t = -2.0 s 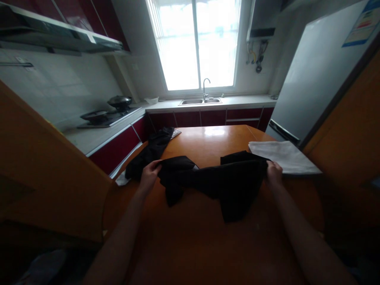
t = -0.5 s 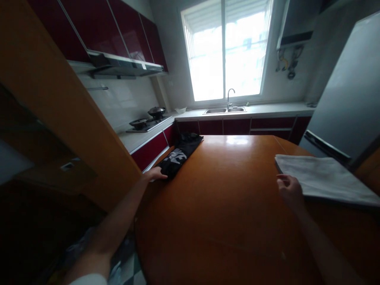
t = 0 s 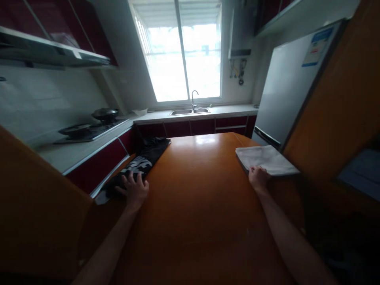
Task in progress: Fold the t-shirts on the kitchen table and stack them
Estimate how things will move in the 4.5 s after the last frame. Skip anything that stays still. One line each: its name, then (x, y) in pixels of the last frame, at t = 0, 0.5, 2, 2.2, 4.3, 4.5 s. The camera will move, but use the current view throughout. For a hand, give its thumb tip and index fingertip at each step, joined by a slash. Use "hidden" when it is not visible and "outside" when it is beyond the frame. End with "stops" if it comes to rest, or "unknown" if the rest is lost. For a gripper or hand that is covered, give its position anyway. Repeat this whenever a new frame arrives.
white t-shirt: (267, 160) (219, 177) (202, 198) (199, 196) (144, 114) (143, 124)
left hand: (147, 181)/(142, 173) (182, 179)/(184, 174) (187, 207)/(193, 193) (197, 217)/(202, 202) (122, 97)/(130, 103) unknown
right hand: (252, 170)/(251, 170) (202, 200)/(200, 202) (219, 181)/(220, 185) (206, 212)/(203, 214) (240, 172)/(238, 171) (238, 173)/(235, 172)

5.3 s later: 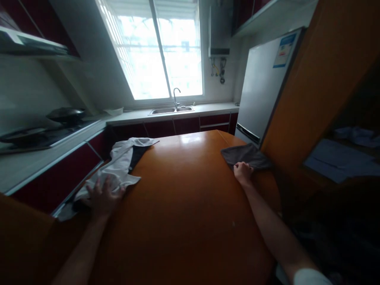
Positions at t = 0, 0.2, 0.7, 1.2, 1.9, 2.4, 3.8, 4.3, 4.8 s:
white t-shirt: (111, 163) (110, 173) stops
gray t-shirt with black lettering: (246, 157) (242, 162) (208, 192) (209, 201) (192, 159) (195, 195) (164, 217) hidden hidden
right hand: (236, 166)/(236, 166) (227, 167)/(226, 168) (217, 174)/(216, 168) (221, 174)/(219, 173) (242, 158)/(243, 158) (206, 184)/(201, 175) (239, 155)/(240, 160) (231, 161)/(231, 166) (231, 162)/(229, 167)

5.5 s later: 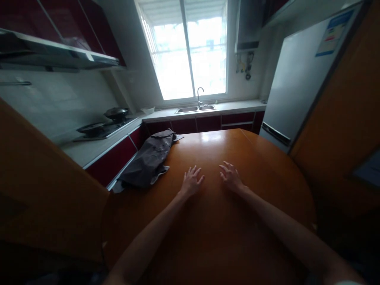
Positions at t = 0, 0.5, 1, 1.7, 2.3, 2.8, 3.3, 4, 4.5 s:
gray t-shirt with black lettering: (148, 159) (148, 159) (148, 159) (148, 159) (174, 155) (198, 151) (197, 156) (199, 175) (194, 176)
left hand: (203, 176)/(200, 168) (209, 179)/(208, 170) (209, 178)/(207, 169) (187, 169)/(189, 164) unknown
right hand: (221, 172)/(220, 166) (212, 179)/(215, 169) (212, 178)/(215, 169) unknown

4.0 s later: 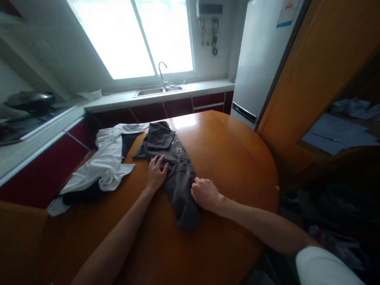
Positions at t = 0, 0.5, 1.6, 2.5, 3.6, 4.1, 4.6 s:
gray t-shirt with black lettering: (173, 168) (168, 170) (170, 170) (173, 200) (173, 207) (170, 209) (165, 194)
left hand: (167, 163)/(164, 156) (170, 165)/(169, 159) (172, 166)/(172, 162) (172, 164)/(174, 163) (189, 165)/(190, 153) (153, 154)/(157, 148) (103, 134)/(108, 133)
right hand: (192, 189)/(195, 191) (181, 162)/(182, 160) (176, 174)/(180, 171) (187, 184)/(189, 188) (191, 155)/(188, 154) (194, 161)/(189, 152) (201, 136)/(198, 138)

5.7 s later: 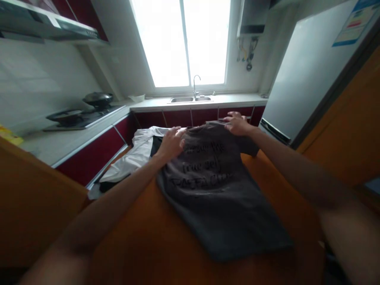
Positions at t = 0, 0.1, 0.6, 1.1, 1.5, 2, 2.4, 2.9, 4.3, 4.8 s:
gray t-shirt with black lettering: (214, 182) (217, 183) (214, 184) (212, 164) (214, 173) (223, 179) (219, 177) (216, 185) stops
left hand: (184, 141)/(187, 131) (183, 160)/(186, 153) (189, 185)/(187, 173) (195, 162)/(193, 154) (196, 181)/(191, 173) (202, 173)/(206, 166) (182, 165)/(182, 161) unknown
right hand: (225, 128)/(223, 122) (226, 148)/(223, 142) (226, 182)/(228, 171) (226, 164)/(229, 157) (226, 196)/(223, 183) (254, 177)/(250, 172) (235, 205)/(236, 193) (251, 167)/(249, 163) (231, 169)/(229, 161) (236, 209)/(231, 194)

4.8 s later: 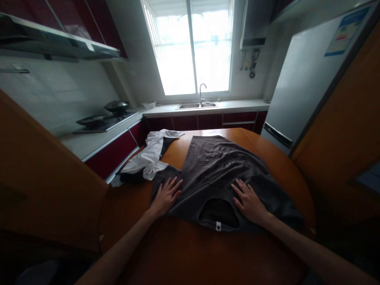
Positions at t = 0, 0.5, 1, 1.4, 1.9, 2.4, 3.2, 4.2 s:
gray t-shirt with black lettering: (218, 178) (211, 198) (207, 209) (212, 204) (202, 208) (207, 206) (206, 208) (212, 199)
left hand: (180, 191)/(182, 181) (164, 221)/(163, 206) (175, 192)/(174, 186) (204, 164)/(207, 163) (196, 158)/(191, 155) (195, 163)/(188, 156) (196, 163)/(190, 155) (195, 158)/(198, 152)
right hand: (235, 198)/(231, 186) (242, 220)/(231, 204) (238, 173)/(235, 171) (232, 156)/(231, 156) (213, 184)/(211, 185) (211, 162)/(214, 165) (214, 162)/(217, 163) (234, 143)/(234, 140)

